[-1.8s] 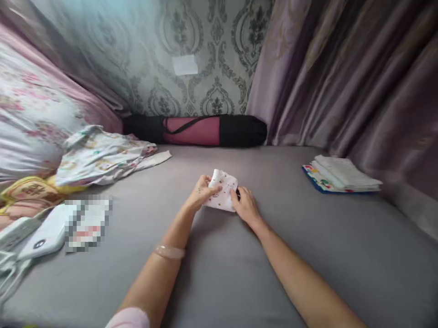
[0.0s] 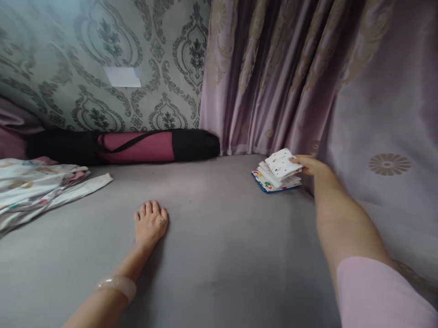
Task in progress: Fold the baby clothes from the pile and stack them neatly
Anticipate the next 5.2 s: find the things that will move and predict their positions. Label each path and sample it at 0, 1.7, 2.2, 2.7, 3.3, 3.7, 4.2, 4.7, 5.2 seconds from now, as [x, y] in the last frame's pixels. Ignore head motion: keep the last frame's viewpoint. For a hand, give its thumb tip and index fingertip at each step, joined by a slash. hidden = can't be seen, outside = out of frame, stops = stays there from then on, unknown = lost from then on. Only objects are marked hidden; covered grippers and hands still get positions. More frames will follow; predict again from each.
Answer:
white lion-print long-sleeve baby shirt: [21, 182] [21, 182] [21, 182] [21, 182] [21, 182] [21, 182] outside outside outside
left hand: [163, 210]/[155, 203] [164, 207]/[156, 200] [163, 206]/[154, 199] [162, 207]/[154, 200] [134, 207]/[135, 204] outside outside outside outside

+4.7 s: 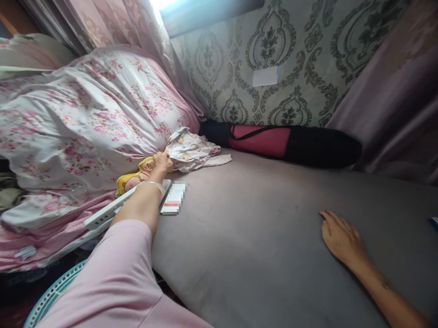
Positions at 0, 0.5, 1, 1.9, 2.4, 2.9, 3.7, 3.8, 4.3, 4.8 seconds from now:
white lion-print long-sleeve baby shirt: [185, 149] [197, 148] [230, 172] [256, 207] [281, 226] [267, 222] [291, 223] [303, 229] [304, 241] [296, 229]
left hand: [171, 160]/[171, 158] [193, 135]/[194, 134] [227, 149]/[225, 151] [265, 196]/[264, 184] [273, 197]/[270, 192] [266, 194]/[262, 199] [280, 204]/[281, 202] [288, 211]/[284, 213] [305, 221]/[284, 227] [283, 205]/[282, 205]
right hand: [325, 222]/[320, 213] [326, 223]/[321, 213] [326, 223]/[320, 213] [287, 209]/[277, 202] [304, 212]/[297, 210] [291, 218]/[291, 215] [346, 216]/[343, 220] [357, 219]/[357, 224] [327, 230]/[317, 221] [317, 217]/[307, 213]

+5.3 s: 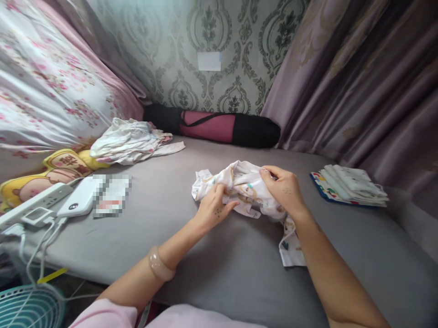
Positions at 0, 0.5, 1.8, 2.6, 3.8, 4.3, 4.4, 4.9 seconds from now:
white lion-print long-sleeve baby shirt: [242, 188] [256, 192] [240, 174] [254, 147] [247, 155] [247, 238] [243, 231] [237, 227]
left hand: [238, 203]/[230, 196] [216, 185]/[219, 184] [217, 122]/[216, 124] [224, 105]/[221, 111] [204, 108]/[207, 102] [202, 145]/[202, 148] [209, 163]/[207, 165] [215, 174]/[216, 177]
right hand: [262, 171]/[258, 170] [277, 172]/[273, 173] [286, 144]/[280, 138] [287, 136]/[285, 131] [299, 133]/[301, 118] [294, 174]/[281, 171] [271, 182]/[268, 183] [255, 187]/[251, 183]

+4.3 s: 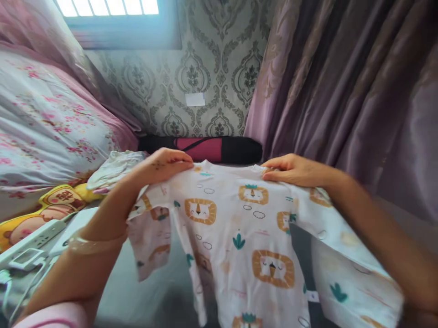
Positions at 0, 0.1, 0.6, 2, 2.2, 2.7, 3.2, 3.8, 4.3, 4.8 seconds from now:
white lion-print long-sleeve baby shirt: [240, 241] [238, 240] [235, 242] [234, 218] stops
left hand: [194, 167]/[194, 169] [201, 181]/[200, 184] [209, 192]/[210, 194] [242, 191]/[246, 190] [245, 192]/[246, 190] [250, 194]/[248, 188] [250, 197]/[255, 191] [257, 201]/[256, 192] stops
right hand: [265, 180]/[259, 180] [254, 190]/[254, 192] [246, 200]/[243, 197] [254, 179]/[251, 189] [257, 189]/[257, 197] unknown

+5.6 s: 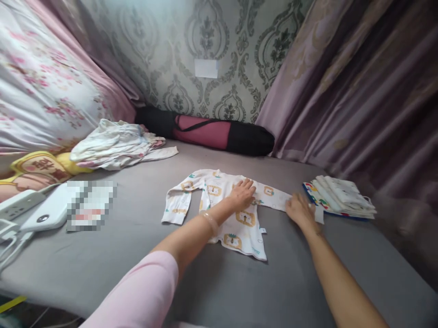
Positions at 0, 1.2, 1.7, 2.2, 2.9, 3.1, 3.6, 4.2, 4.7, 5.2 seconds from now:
left hand: [253, 199]/[254, 190] [178, 210]/[167, 211] [145, 174]/[156, 165] [141, 175]/[139, 174] unknown

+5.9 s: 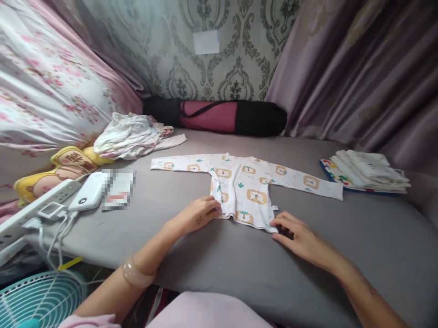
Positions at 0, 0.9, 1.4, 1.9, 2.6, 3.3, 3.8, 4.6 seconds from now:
left hand: [221, 211]/[221, 214] [202, 206]/[214, 201] [184, 215]/[196, 209] [191, 207]/[202, 207] [208, 201]/[206, 205] [226, 216]/[224, 197] [222, 213]/[224, 200] [276, 186]/[277, 183]
right hand: [275, 234]/[270, 230] [275, 233]/[267, 228] [278, 230]/[271, 229] [290, 223]/[276, 224] [271, 212]/[278, 221] [229, 194]/[229, 179] [234, 226]/[229, 207] [290, 224]/[285, 227]

